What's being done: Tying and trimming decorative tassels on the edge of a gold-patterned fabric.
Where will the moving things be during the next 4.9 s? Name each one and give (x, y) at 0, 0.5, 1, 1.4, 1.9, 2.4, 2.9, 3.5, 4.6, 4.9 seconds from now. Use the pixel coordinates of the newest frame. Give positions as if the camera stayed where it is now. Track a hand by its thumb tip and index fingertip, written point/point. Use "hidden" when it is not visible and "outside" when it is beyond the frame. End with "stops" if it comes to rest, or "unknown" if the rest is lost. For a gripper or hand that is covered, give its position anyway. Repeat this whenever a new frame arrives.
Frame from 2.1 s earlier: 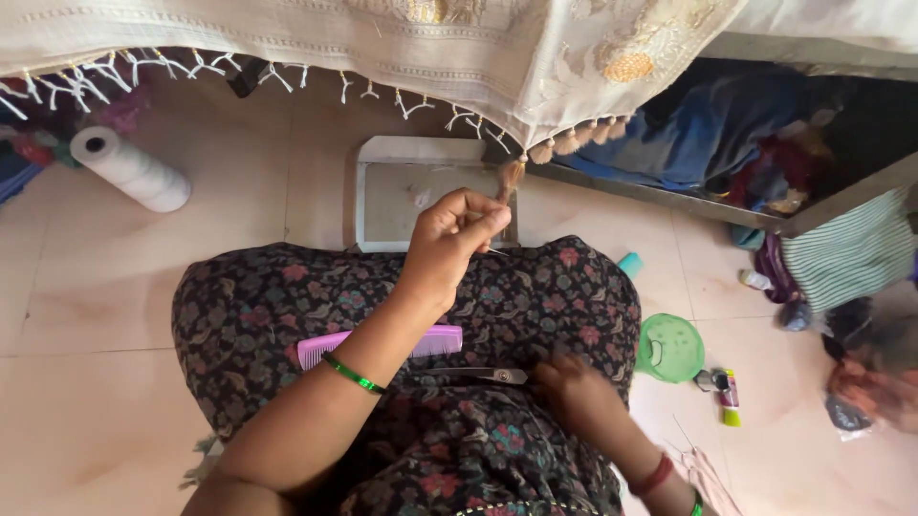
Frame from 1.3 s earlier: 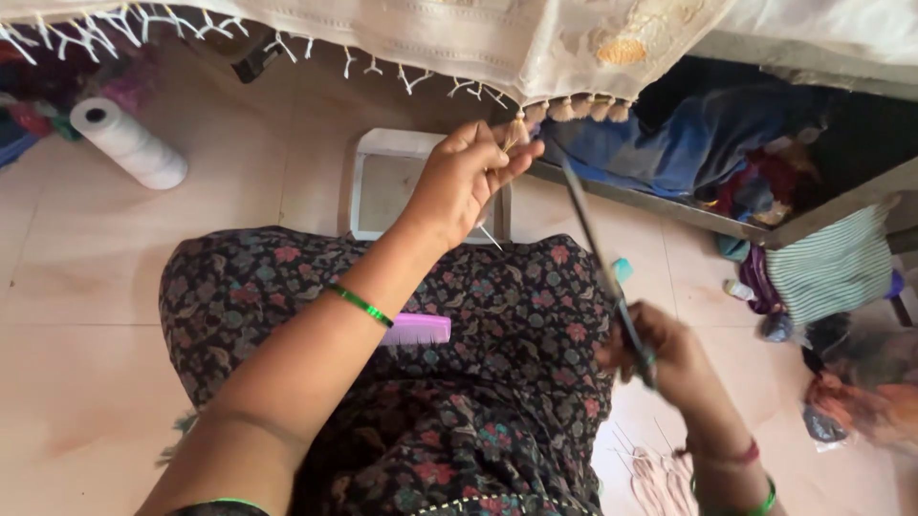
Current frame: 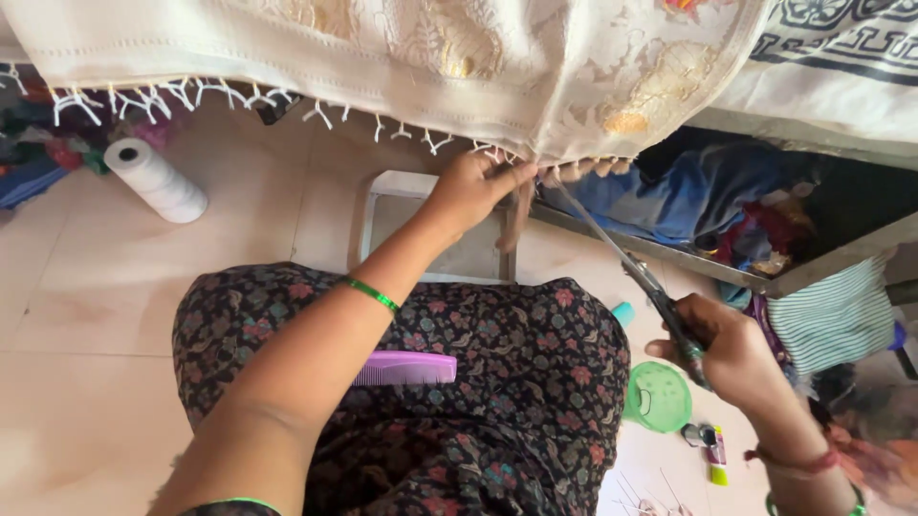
black-handled metal scissors: (638, 269) (634, 258) (587, 229) (572, 227) (577, 341) (526, 400) stops
cream gold-patterned fabric: (430, 60) (431, 58) (429, 64) (427, 64) (440, 97) (440, 97) (440, 97) (440, 97) (420, 54) (424, 57)
pinkish-beige thread bundle with needle: (515, 218) (517, 205) (514, 211) (513, 211) (446, 290) (399, 346) (411, 276) (455, 311) (611, 348) (647, 327)
left hand: (528, 171)/(532, 167) (520, 196)/(528, 202) (516, 207)/(524, 210) (514, 209)/(524, 208) (440, 272)/(449, 285) (381, 370)/(394, 379) (358, 285)/(372, 284) (473, 336)/(470, 304) (538, 195)/(548, 199) (526, 172)/(548, 185)
right hand: (647, 349)/(672, 328) (649, 338)/(682, 305) (612, 305)/(650, 266) (596, 306)/(638, 274) (614, 388)/(618, 364) (506, 328)/(502, 318) (495, 253)/(488, 240) (466, 306)/(470, 300) (667, 315)/(667, 311) (731, 308)/(727, 312)

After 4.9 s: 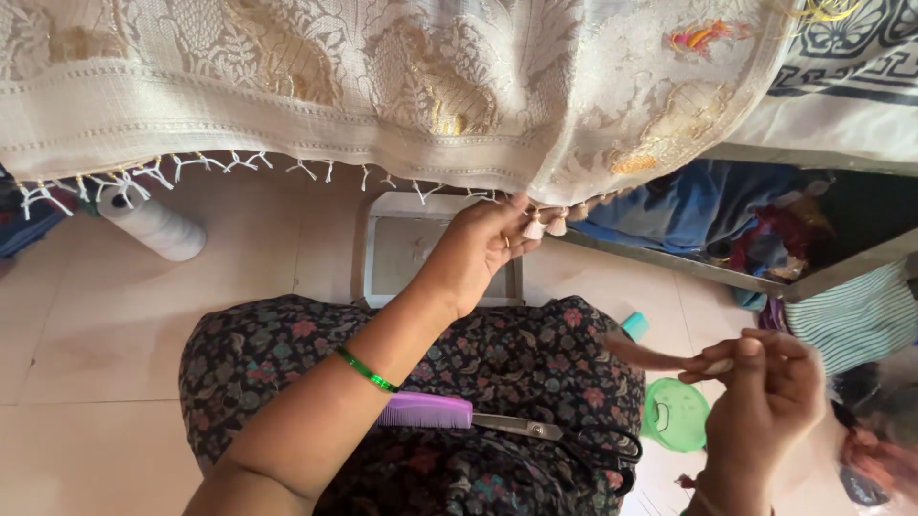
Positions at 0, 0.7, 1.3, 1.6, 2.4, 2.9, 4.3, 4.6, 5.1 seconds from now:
cream gold-patterned fabric: (404, 83) (401, 77) (401, 77) (401, 82) (398, 90) (407, 103) (403, 101) (402, 95) (402, 91)
pinkish-beige thread bundle with needle: (657, 358) (622, 369) (629, 336) (647, 348) (526, 267) (520, 284) (519, 291) (500, 305) (536, 272)
left hand: (521, 201)/(544, 213) (540, 283)/(546, 273) (484, 336)/(472, 340) (514, 212)/(513, 198) (499, 264)/(501, 262) (500, 271)/(502, 268) (507, 275)/(500, 276) (507, 272)/(504, 273) (520, 237)/(543, 243)
right hand: (748, 339)/(744, 343) (621, 341)/(622, 330) (819, 312)/(808, 313) (691, 314)/(688, 309) (551, 266)/(527, 245) (555, 266)/(531, 248) (534, 262)/(532, 251) (514, 274)/(510, 260) (546, 256)/(548, 245)

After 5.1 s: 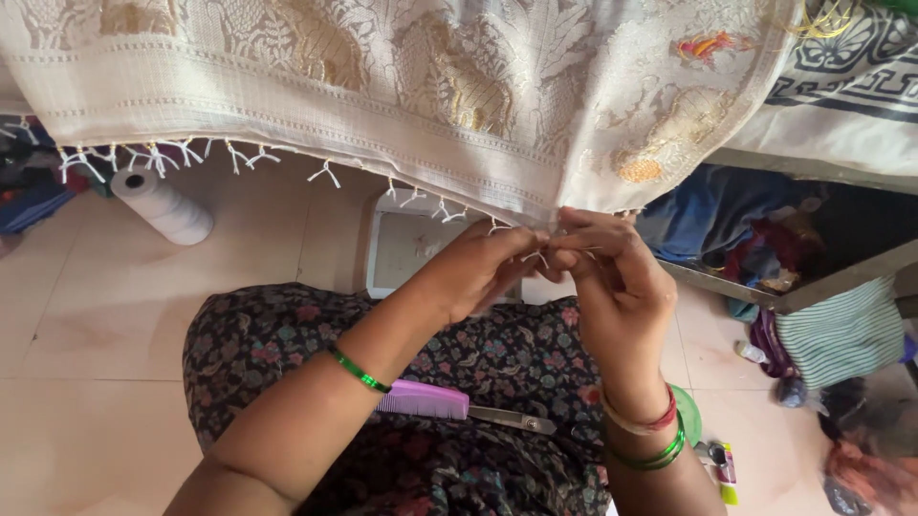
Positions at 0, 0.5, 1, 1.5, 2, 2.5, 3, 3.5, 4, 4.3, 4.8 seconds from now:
cream gold-patterned fabric: (427, 86) (428, 90) (441, 99) (441, 88) (435, 99) (434, 104) (425, 110) (425, 111) (422, 92) (407, 50) (408, 63)
pinkish-beige thread bundle with needle: (552, 267) (571, 244) (548, 248) (558, 237) (561, 231) (544, 270) (652, 223) (662, 232) (585, 333) (497, 330) (528, 259)
left hand: (536, 233)/(557, 240) (539, 251)/(552, 263) (539, 246)/(549, 267) (548, 233)/(561, 260) (542, 239)/(553, 251) (553, 246)/(564, 259) (530, 268)/(538, 284) (522, 272)/(519, 292) (516, 280)/(528, 264) (529, 258)/(540, 265) (510, 265)/(515, 268)
right hand: (562, 252)/(565, 241) (565, 249)/(568, 240) (568, 241)/(581, 243) (586, 236)/(600, 235) (593, 215)/(609, 216) (609, 224)/(625, 228) (842, 184)/(850, 194) (887, 213)/(875, 213) (786, 375)/(734, 388) (537, 355)/(515, 364) (538, 252)/(519, 260)

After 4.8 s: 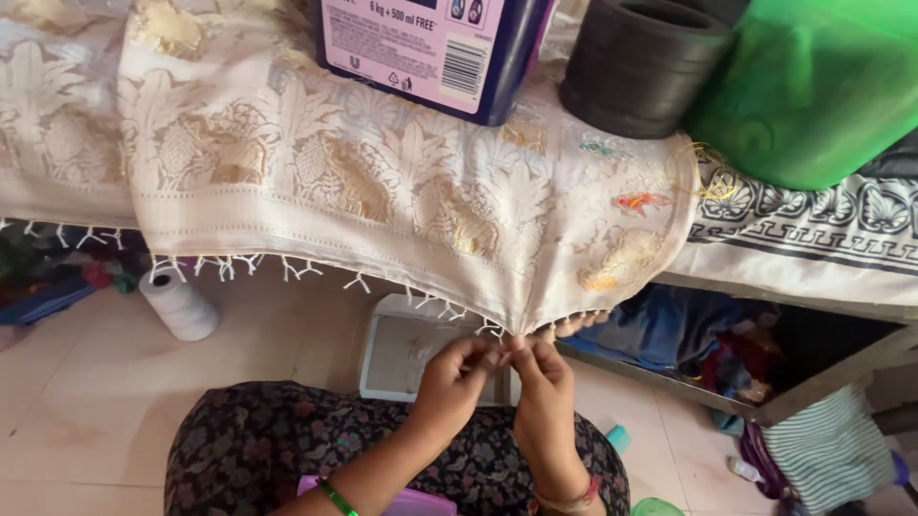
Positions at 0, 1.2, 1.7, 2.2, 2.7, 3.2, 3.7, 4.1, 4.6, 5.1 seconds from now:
black-handled metal scissors: (507, 503) (507, 503) (507, 503) (507, 503) (551, 466) (563, 495) stops
pink plastic comb: (402, 503) (402, 503) (402, 503) (402, 503) (402, 503) (359, 446) (533, 374) (554, 354) (543, 380) (428, 464)
cream gold-patterned fabric: (416, 189) (421, 201) (422, 203) (453, 237) (460, 238) (432, 199) (423, 189) (431, 185) (427, 194) (414, 197)
pinkish-beige thread bundle with needle: (512, 348) (487, 391) (498, 354) (486, 363) (475, 360) (475, 351) (486, 346) (475, 350) (485, 350) (489, 358)
left hand: (497, 354)/(502, 356) (502, 350)/(514, 359) (483, 344)/(484, 335) (508, 329)/(514, 339) (507, 313)/(514, 325) (499, 307)/(511, 320) (501, 312)/(511, 321) (505, 317)/(511, 329) (504, 319)/(507, 330) (486, 350)/(494, 362)
right hand: (521, 342)/(505, 349) (493, 403)/(479, 414) (515, 341)/(498, 348) (508, 478)/(507, 467) (561, 493)/(564, 472) (403, 468)/(384, 444) (563, 381)/(533, 359) (553, 377)/(533, 357) (541, 394)/(521, 373) (506, 340)/(499, 339)

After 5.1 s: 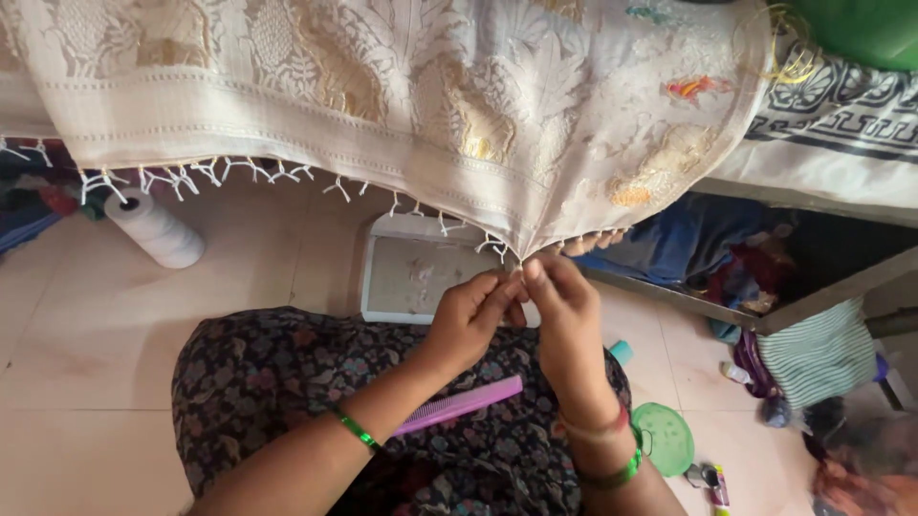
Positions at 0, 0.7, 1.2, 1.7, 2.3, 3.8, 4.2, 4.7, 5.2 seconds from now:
cream gold-patterned fabric: (427, 100) (429, 99) (432, 99) (440, 116) (439, 115) (424, 104) (422, 113) (424, 118) (421, 111)
pinkish-beige thread bundle with needle: (516, 294) (521, 291) (494, 321) (523, 301) (517, 316) (502, 310) (518, 298) (515, 308) (509, 318)
thin gold thread: hidden hidden hidden hidden hidden (650, 258) (742, 194) (694, 187) (705, 186)
left hand: (514, 285)/(521, 298) (521, 280)/(528, 283) (530, 274)/(542, 279) (521, 293)/(519, 285) (525, 282)/(530, 281) (520, 275)/(527, 286) (530, 285)/(535, 281) (527, 288)/(530, 286) (523, 281)/(530, 290)
right hand: (536, 275)/(528, 273) (534, 275)/(531, 268) (533, 288)/(512, 284) (537, 270)/(521, 268) (534, 285)/(538, 279) (753, 238)/(745, 238) outside (848, 110)/(857, 98) (883, 98)/(885, 96)

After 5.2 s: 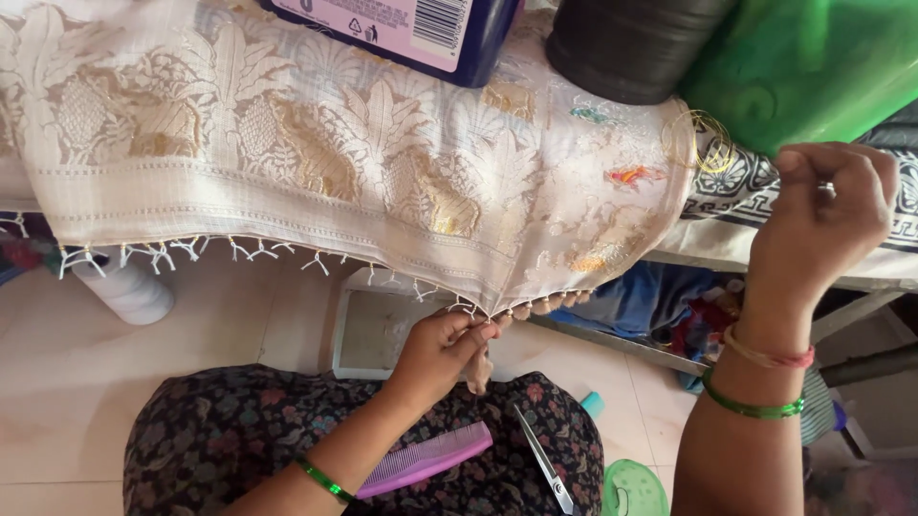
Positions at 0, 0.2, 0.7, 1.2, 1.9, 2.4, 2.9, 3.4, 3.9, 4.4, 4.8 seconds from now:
pinkish-beige thread bundle with needle: (478, 367) (485, 351) (474, 366) (488, 352) (486, 322) (495, 336) (483, 325) (487, 360) (488, 333) (493, 344) (491, 345)
thin gold thread: (645, 241) (708, 169) (639, 280) (506, 341) hidden hidden hidden (492, 378) (474, 377) (488, 358) (504, 363)
left hand: (490, 331)/(497, 339) (494, 334)/(499, 338) (493, 333)/(499, 342) (495, 332)/(500, 335) (477, 304)/(490, 308) (494, 312)/(507, 323) (487, 307)/(489, 301) (491, 317)/(504, 324) stops
right hand: (780, 168)/(780, 167) (791, 151)/(790, 158) (745, 237)/(746, 233) (525, 353)/(523, 346) (679, 397)/(667, 395) (561, 368)/(562, 347) (500, 380)/(494, 327) (500, 382)/(498, 333) (705, 182)/(711, 174) (512, 362)/(507, 351) (501, 374)/(492, 358)

